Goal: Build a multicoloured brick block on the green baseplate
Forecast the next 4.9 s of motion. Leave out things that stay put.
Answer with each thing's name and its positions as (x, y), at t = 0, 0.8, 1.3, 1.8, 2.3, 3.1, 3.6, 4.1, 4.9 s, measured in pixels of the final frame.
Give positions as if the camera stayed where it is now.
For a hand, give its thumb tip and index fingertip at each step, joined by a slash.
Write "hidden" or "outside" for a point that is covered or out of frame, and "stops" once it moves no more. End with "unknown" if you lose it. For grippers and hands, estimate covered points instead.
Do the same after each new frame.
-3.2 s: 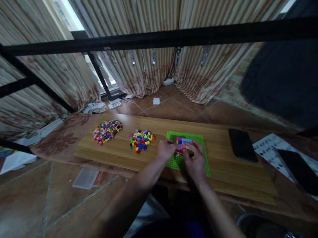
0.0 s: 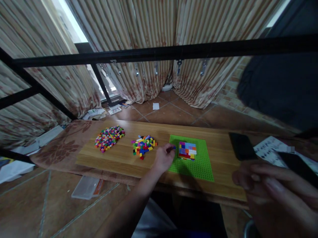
small dark purple brick: (174, 148) (180, 149) (180, 148) (181, 147) (177, 149) hidden hidden (174, 147) (174, 147)
left hand: (174, 151)/(177, 150) (180, 151)/(182, 149) unknown

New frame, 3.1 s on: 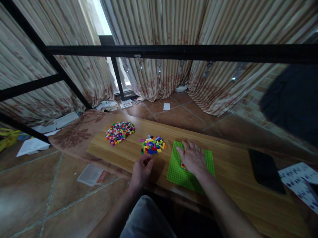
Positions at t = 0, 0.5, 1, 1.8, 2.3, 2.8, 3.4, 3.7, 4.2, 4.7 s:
blue brick: hidden hidden hidden (204, 172) (200, 165) (200, 164) hidden hidden hidden hidden
dark blue brick: hidden hidden hidden (150, 153) (151, 151) (152, 153) (163, 154) (175, 161) (186, 167) (197, 162)
left hand: (153, 161)/(153, 158) (149, 159)/(148, 152) (144, 157)/(146, 152) (151, 156)/(151, 150) (150, 154)/(150, 151) (151, 154)/(151, 154) (161, 156)/(161, 155) (173, 162)/(174, 162) (184, 167)/(189, 167) (196, 165)/(199, 164)
right hand: (179, 147)/(183, 141) (180, 148)/(184, 142) (155, 157)/(151, 153) (204, 175)/(204, 172) (205, 167)/(199, 165) (203, 166)/(198, 164) (204, 171)/(195, 164) (205, 173)/(196, 163) (211, 166)/(205, 160) (202, 160)/(200, 160)

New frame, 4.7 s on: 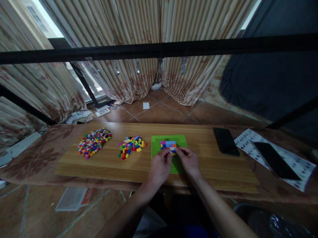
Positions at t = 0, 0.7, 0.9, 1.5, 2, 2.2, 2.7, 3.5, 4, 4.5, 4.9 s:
left hand: (171, 154)/(174, 152) (169, 163)/(171, 152) (170, 161)/(171, 153) (168, 157)/(169, 155) (170, 160)/(172, 153) (172, 163)/(172, 153) (173, 165)/(173, 152) (170, 166)/(173, 152) (146, 170)/(145, 158) (124, 161)/(123, 156) (123, 160)/(123, 155)
right hand: (176, 148)/(175, 149) (175, 148)/(175, 149) (181, 149)/(180, 149) (178, 160)/(175, 157) (178, 154)/(176, 153) (178, 154)/(175, 153) (176, 152)/(177, 151) (176, 151)/(177, 150) (175, 149)/(177, 150) (164, 152)/(166, 142) (165, 152)/(168, 142)

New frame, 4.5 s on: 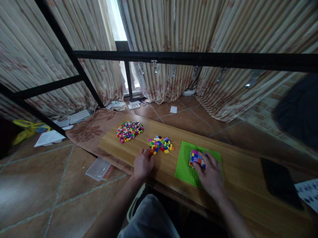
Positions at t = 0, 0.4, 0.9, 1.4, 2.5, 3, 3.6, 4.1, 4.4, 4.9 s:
small orange brick: hidden (151, 152) (152, 150) (201, 161) (202, 161) (202, 161) (201, 161) (202, 164) stops
left hand: (152, 156)/(151, 150) (151, 155)/(152, 149) (152, 152)/(153, 150) (199, 165)/(202, 164) (201, 166)/(205, 165) (201, 166)/(206, 165) (201, 167)/(205, 166) (197, 166)/(200, 160) (200, 163)/(200, 164) (200, 163)/(201, 167)
right hand: (195, 162)/(198, 152) (196, 163)/(200, 153) (213, 164)/(215, 157) (222, 172)/(220, 166) (208, 164)/(209, 159) (207, 165)/(208, 159) (206, 165)/(207, 159) (216, 166)/(214, 161) (216, 164)/(212, 161) (205, 161)/(206, 160)

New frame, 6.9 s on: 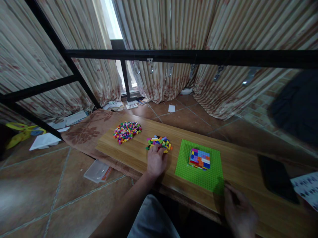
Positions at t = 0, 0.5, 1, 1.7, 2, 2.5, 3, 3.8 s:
left hand: (165, 154)/(167, 150) (163, 153)/(165, 147) (159, 154)/(162, 151) (168, 155)/(170, 148) (163, 157)/(164, 156) (170, 147)/(168, 142) (164, 148)/(166, 146) (169, 151)/(171, 149)

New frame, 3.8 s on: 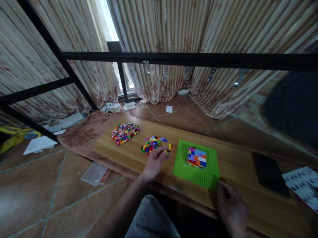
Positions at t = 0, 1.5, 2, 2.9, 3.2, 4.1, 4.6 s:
small lime green brick: (165, 151) (164, 172) hidden hidden hidden (169, 160) (203, 170)
left hand: (166, 151)/(168, 149) (164, 167)/(163, 172) (159, 166)/(159, 169) (157, 162)/(156, 165) (154, 157)/(153, 155) (169, 165)/(172, 159) (191, 163)/(193, 158)
right hand: (220, 186)/(219, 183) (163, 174)/(158, 169) (158, 172)/(156, 170) (160, 165)/(160, 163) (160, 156)/(159, 156) (171, 162)/(172, 161) (204, 173)/(202, 171)

